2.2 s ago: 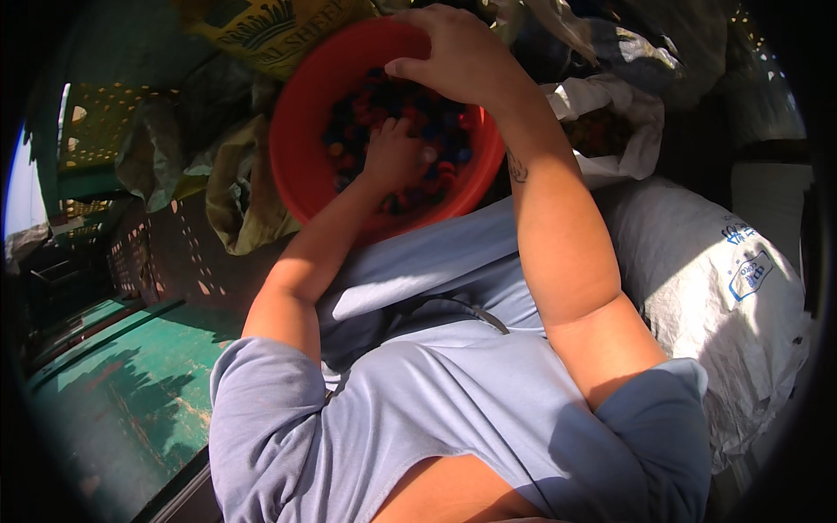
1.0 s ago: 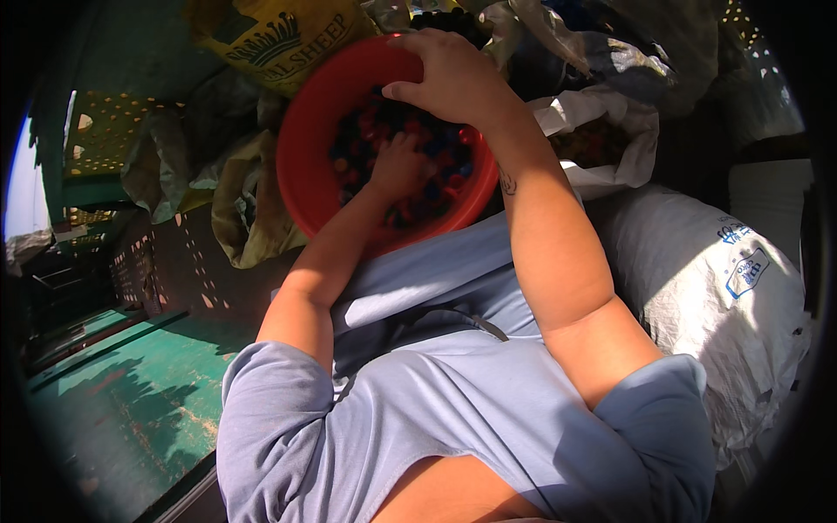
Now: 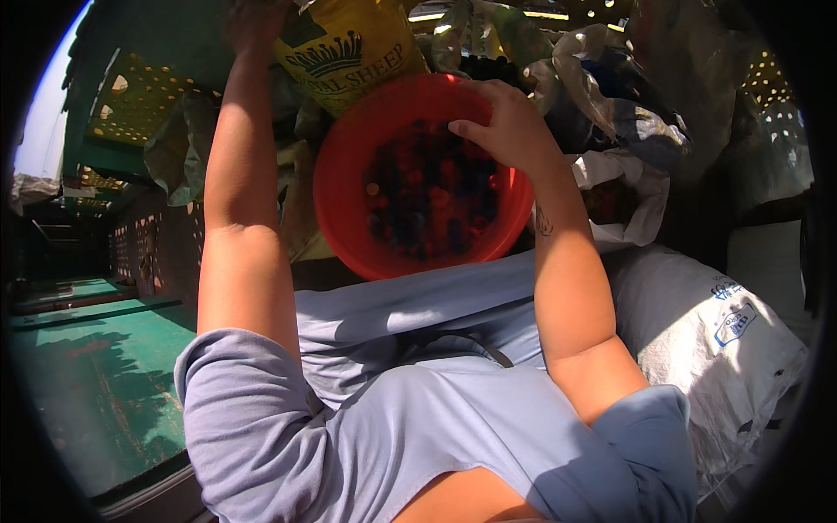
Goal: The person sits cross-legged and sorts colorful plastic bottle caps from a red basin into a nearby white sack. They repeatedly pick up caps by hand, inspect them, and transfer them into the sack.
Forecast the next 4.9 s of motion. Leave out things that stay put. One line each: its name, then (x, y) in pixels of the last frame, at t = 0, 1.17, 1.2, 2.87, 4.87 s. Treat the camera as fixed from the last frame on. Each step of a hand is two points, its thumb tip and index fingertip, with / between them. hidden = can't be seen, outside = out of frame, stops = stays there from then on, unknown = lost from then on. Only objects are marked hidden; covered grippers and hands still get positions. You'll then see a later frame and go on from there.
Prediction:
left hand: outside (373, 231)/(367, 214) (374, 231)/(369, 214) (342, 278)/(332, 240) unknown
right hand: (456, 125)/(465, 81) (444, 131)/(458, 89) (444, 131)/(458, 89) (506, 246)/(526, 190) (584, 363)/(628, 306)

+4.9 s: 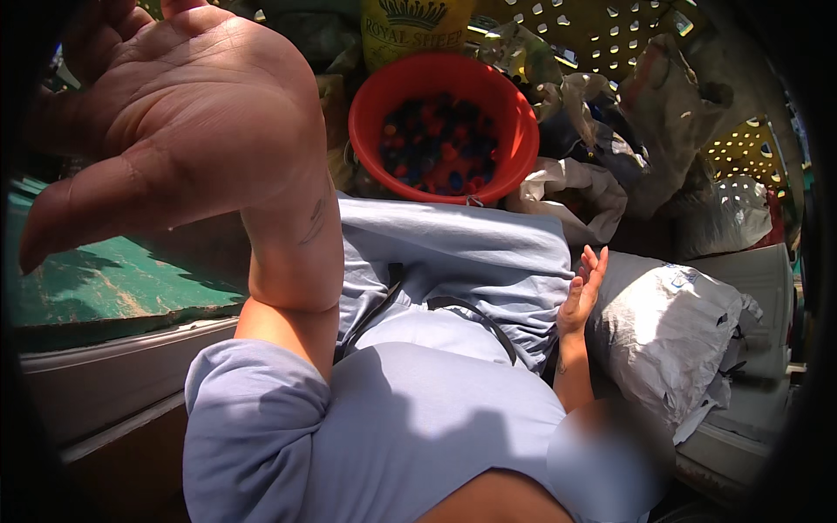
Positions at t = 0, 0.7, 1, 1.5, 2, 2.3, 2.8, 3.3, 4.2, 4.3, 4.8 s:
right hand: (578, 277)/(605, 245) (433, 163)/(430, 144) (426, 165)/(420, 148) (429, 162)/(421, 151) (423, 164)/(420, 145) (478, 100)/(489, 86) (491, 75)/(504, 61) (435, 152)/(439, 140) (453, 119)/(457, 114) (450, 120)/(455, 116) (462, 106)/(464, 96)

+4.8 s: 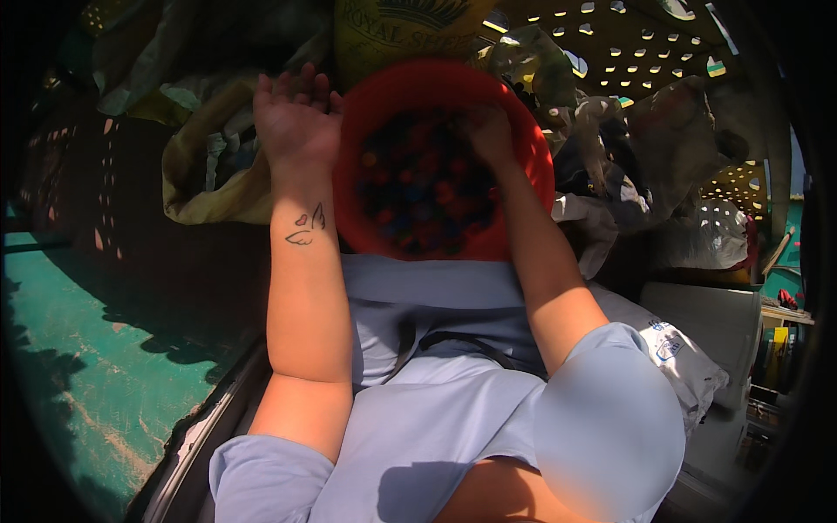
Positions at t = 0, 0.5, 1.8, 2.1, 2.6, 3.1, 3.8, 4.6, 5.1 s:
left hand: (262, 76)/(289, 72) (262, 79)/(291, 73) (264, 76)/(291, 72) (262, 74)/(287, 71) (261, 76)/(289, 72) (259, 78)/(288, 74) (255, 79)/(286, 72) (246, 79)/(274, 72) (244, 86)/(272, 79)
right hand: (458, 124)/(461, 111) (553, 71)/(570, 64) (448, 165)/(449, 156) (444, 167)/(447, 151) (439, 176)/(447, 155) (535, 91)/(558, 81) (452, 176)/(452, 167) (450, 149)/(449, 143) outside

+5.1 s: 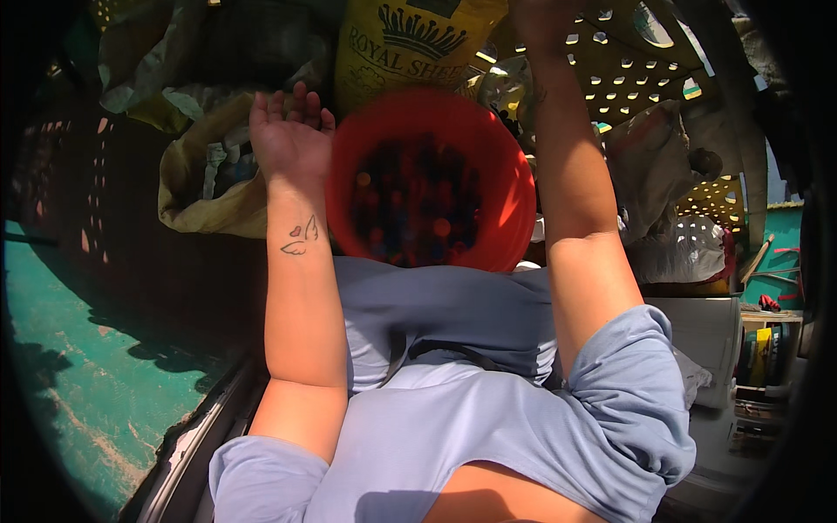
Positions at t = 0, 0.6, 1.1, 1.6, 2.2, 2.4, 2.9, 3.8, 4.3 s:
left hand: (259, 97)/(283, 94) (263, 91)/(290, 86) (263, 91)/(290, 85) (267, 82)/(280, 79) (258, 84)/(223, 70) (187, 113)/(209, 97) (213, 99)/(232, 95) (250, 84)/(268, 83) (254, 81)/(268, 81)
right hand: outside (451, 200)/(448, 195) (426, 198)/(444, 197) (418, 170)/(425, 166) (279, 154)/(284, 146) (340, 103)/(339, 85) (395, 214)/(390, 198) (379, 203)/(381, 190) (404, 206)/(409, 185)

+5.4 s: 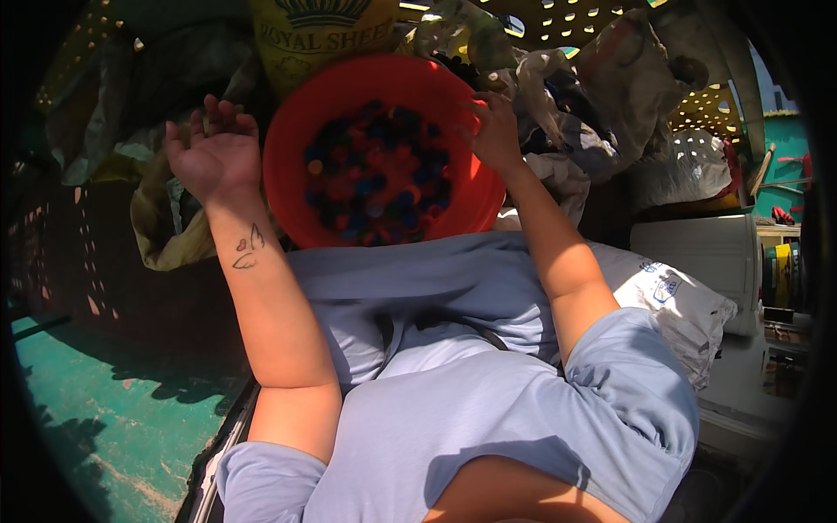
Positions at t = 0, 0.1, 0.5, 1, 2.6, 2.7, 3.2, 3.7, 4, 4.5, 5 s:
yellow bottle cap: (315, 166) (315, 166) (315, 166) (315, 166) (315, 166) (315, 166) (315, 166) (354, 145) (384, 130) (443, 105) hidden
left hand: (170, 122)/(195, 110) (167, 126)/(194, 111) (156, 136)/(182, 120) (156, 141)/(183, 122) (125, 223)/(138, 205) (124, 225)/(137, 208) (118, 218)/(131, 202) (129, 196)/(143, 179) (126, 195)/(142, 177) (131, 182)/(148, 160) (144, 165)/(163, 142)
right hand: (457, 128)/(463, 104) (431, 146)/(432, 126) (404, 152)/(412, 129) (412, 153)/(416, 132) unknown

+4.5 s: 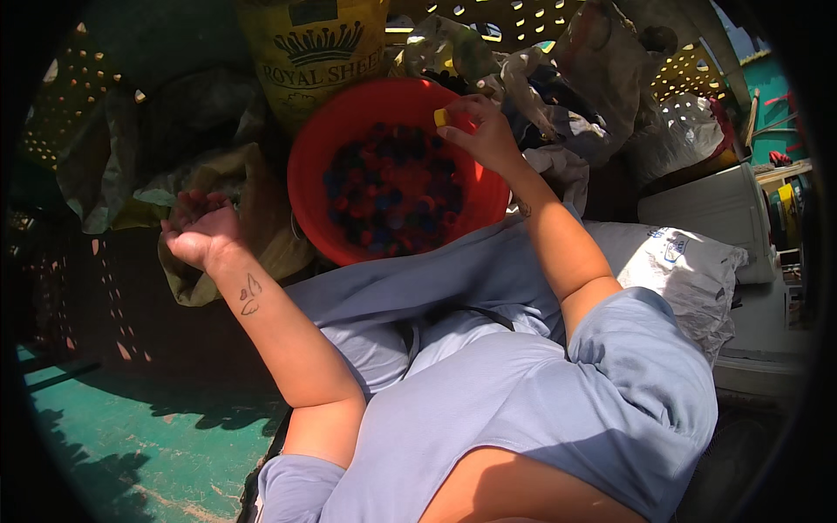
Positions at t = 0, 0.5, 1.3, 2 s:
left hand: (162, 220)/(176, 199) (174, 203)/(191, 181) (172, 203)/(186, 183) (174, 197)/(191, 178)
right hand: (445, 133)/(453, 114) (532, 163)/(539, 136) (406, 187)/(402, 169) (521, 92)/(531, 73)

